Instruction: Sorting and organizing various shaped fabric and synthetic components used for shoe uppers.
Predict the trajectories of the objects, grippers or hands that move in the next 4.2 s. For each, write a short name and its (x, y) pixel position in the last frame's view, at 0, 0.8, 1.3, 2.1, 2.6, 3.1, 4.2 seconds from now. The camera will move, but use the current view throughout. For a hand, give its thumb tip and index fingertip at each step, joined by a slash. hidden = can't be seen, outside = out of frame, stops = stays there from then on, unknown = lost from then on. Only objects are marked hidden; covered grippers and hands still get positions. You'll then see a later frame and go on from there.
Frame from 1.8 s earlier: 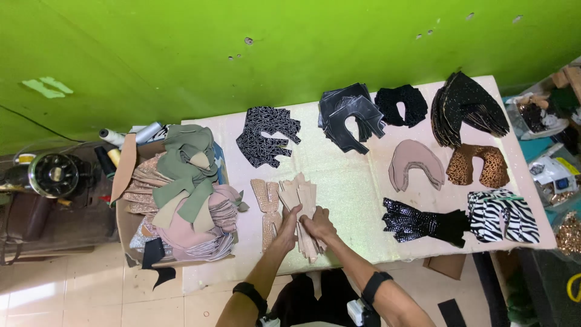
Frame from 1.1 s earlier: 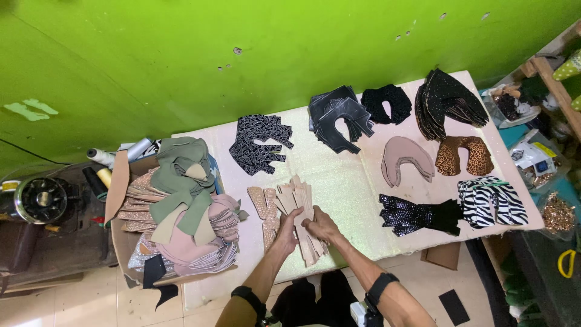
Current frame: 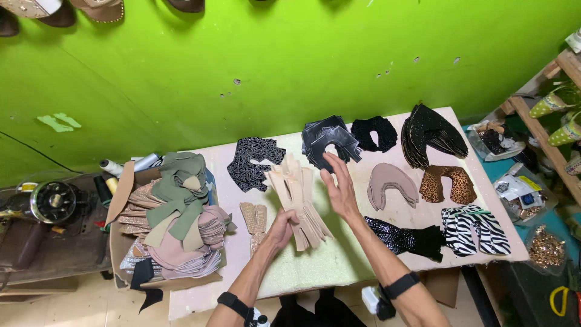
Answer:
thick stack of beige slotted strap pieces: (299, 202) (292, 212) (298, 183) (299, 203) (310, 205) (315, 206) (306, 227)
left hand: (296, 218)/(301, 202) (290, 216)/(297, 208) (305, 197)/(308, 184) (297, 208)/(302, 198) (303, 197)/(312, 201) (308, 208)/(312, 208) (304, 219)/(304, 220)
right hand: (324, 172)/(326, 155) (314, 211)/(315, 188) (346, 172)/(331, 165) (316, 198)/(312, 193) (310, 214)/(312, 193) (317, 213)/(316, 205) (303, 235)/(313, 214)

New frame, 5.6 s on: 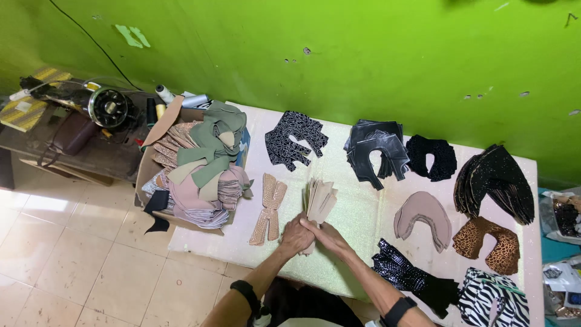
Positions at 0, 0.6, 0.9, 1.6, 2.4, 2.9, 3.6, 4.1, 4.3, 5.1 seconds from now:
thick stack of beige slotted strap pieces: (317, 212) (318, 218) (311, 223) (311, 223) (312, 219) (312, 221) (309, 223) stops
left hand: (315, 223)/(308, 226) (317, 227)/(305, 208) (313, 231)/(307, 218) (300, 227)/(298, 219) (305, 234)/(299, 220) (304, 236)/(301, 221) (303, 239)/(300, 229) (293, 238)/(298, 228) (290, 232)/(295, 226) (300, 236)/(298, 234)
right hand: (305, 221)/(318, 219) (325, 200)/(341, 192) (308, 223)/(330, 218) (309, 221)/(323, 213) (308, 217)/(322, 205) (312, 227)/(330, 201) (310, 229)/(318, 225) (345, 216)/(340, 221) (336, 224)/(333, 229) (320, 216)/(318, 212)

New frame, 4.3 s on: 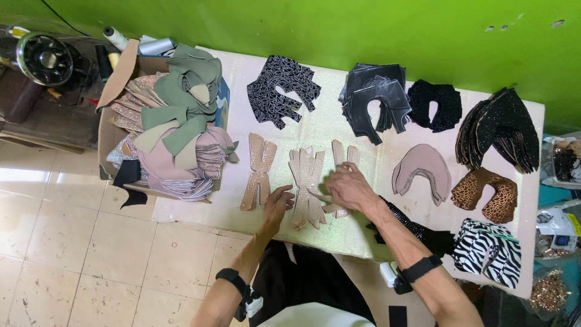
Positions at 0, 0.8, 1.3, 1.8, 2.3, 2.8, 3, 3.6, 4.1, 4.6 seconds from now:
left hand: (287, 196)/(292, 189) (298, 198)/(295, 196) (290, 192)/(290, 184) (300, 193)/(299, 184) (297, 197)/(294, 187) (298, 198)/(299, 187) (295, 199)/(296, 189) (305, 212)/(312, 201) (285, 183)/(288, 190) (298, 197)/(293, 192)
right hand: (337, 187)/(335, 192) (320, 178)/(317, 173) (311, 185)/(317, 185) (312, 184)/(310, 180) (309, 190)/(312, 184) (334, 181)/(326, 184) (364, 173)/(356, 176) (326, 199)/(322, 182) (350, 185)/(345, 182) (302, 200)/(317, 190)

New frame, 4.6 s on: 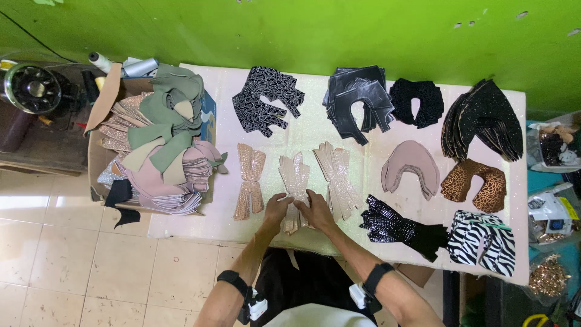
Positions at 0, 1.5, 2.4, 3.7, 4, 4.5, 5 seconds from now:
thick stack of beige slotted strap pieces: (296, 189) (296, 194) (294, 192) (294, 197) (292, 212) (280, 202) (294, 197)
left hand: (291, 199)/(287, 196) (299, 202)/(295, 190) (293, 202)/(292, 192) (295, 198)/(294, 191) (298, 212)/(293, 199) (278, 200)/(283, 198) (295, 199)/(297, 192)
right hand: (295, 202)/(309, 191) (312, 204)/(313, 196) (321, 186)/(318, 183) (309, 198)/(314, 202) (309, 217)/(292, 204) (335, 185)/(335, 187) (307, 193)/(310, 195)

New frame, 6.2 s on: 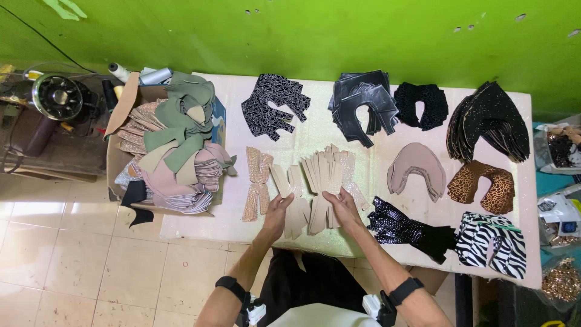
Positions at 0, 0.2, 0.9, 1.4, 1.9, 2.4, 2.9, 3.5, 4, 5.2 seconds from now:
thick stack of beige slotted strap pieces: (311, 193) (305, 197) (337, 187) (336, 186) (313, 190) (317, 171) (315, 178) (297, 177) (295, 168) (302, 194)
left hand: (291, 196)/(284, 197) (291, 197)/(296, 194) (289, 200)/(295, 196) (294, 197)/(301, 197) (318, 181)/(321, 181) (314, 187)/(307, 167) (317, 192)/(322, 190) (305, 193)/(306, 184) (287, 172)/(298, 155) (300, 185)/(305, 187)
right hand: (324, 193)/(324, 186) (316, 198)/(315, 191) (336, 186)/(349, 176) (326, 205)/(347, 167) (311, 210)/(328, 171) (325, 190)/(326, 177) (321, 194)/(317, 183) (312, 192)/(309, 161) (354, 174)/(344, 155) (306, 193)/(313, 194)

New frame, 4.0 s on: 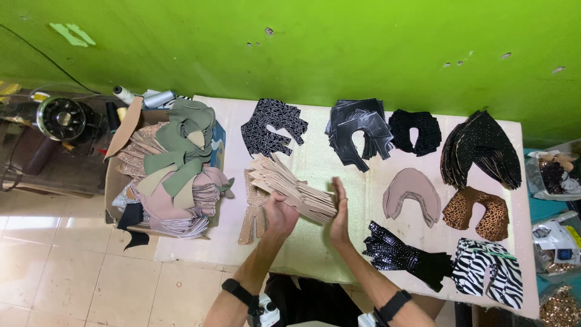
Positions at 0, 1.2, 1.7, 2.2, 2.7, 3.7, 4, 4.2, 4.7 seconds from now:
thick stack of beige slotted strap pieces: (289, 190) (295, 215) (293, 227) (291, 225) (297, 219) (286, 209) (285, 209) (286, 210) (274, 204)
left hand: (281, 194)/(292, 177) (294, 207)/(299, 208) (293, 218)/(293, 216) (294, 222)/(280, 202) (303, 209)/(282, 203) (267, 232)/(261, 226) (255, 236)/(235, 215) (257, 230)/(238, 212) (246, 220)/(234, 205)
right hand: (346, 199)/(337, 179) (300, 215)/(307, 215) (289, 232)/(307, 238) (291, 225)/(304, 217) (303, 218)/(311, 223) (286, 208)/(300, 206) (287, 207)/(303, 201) (286, 208)/(302, 208) (274, 204)/(290, 203)

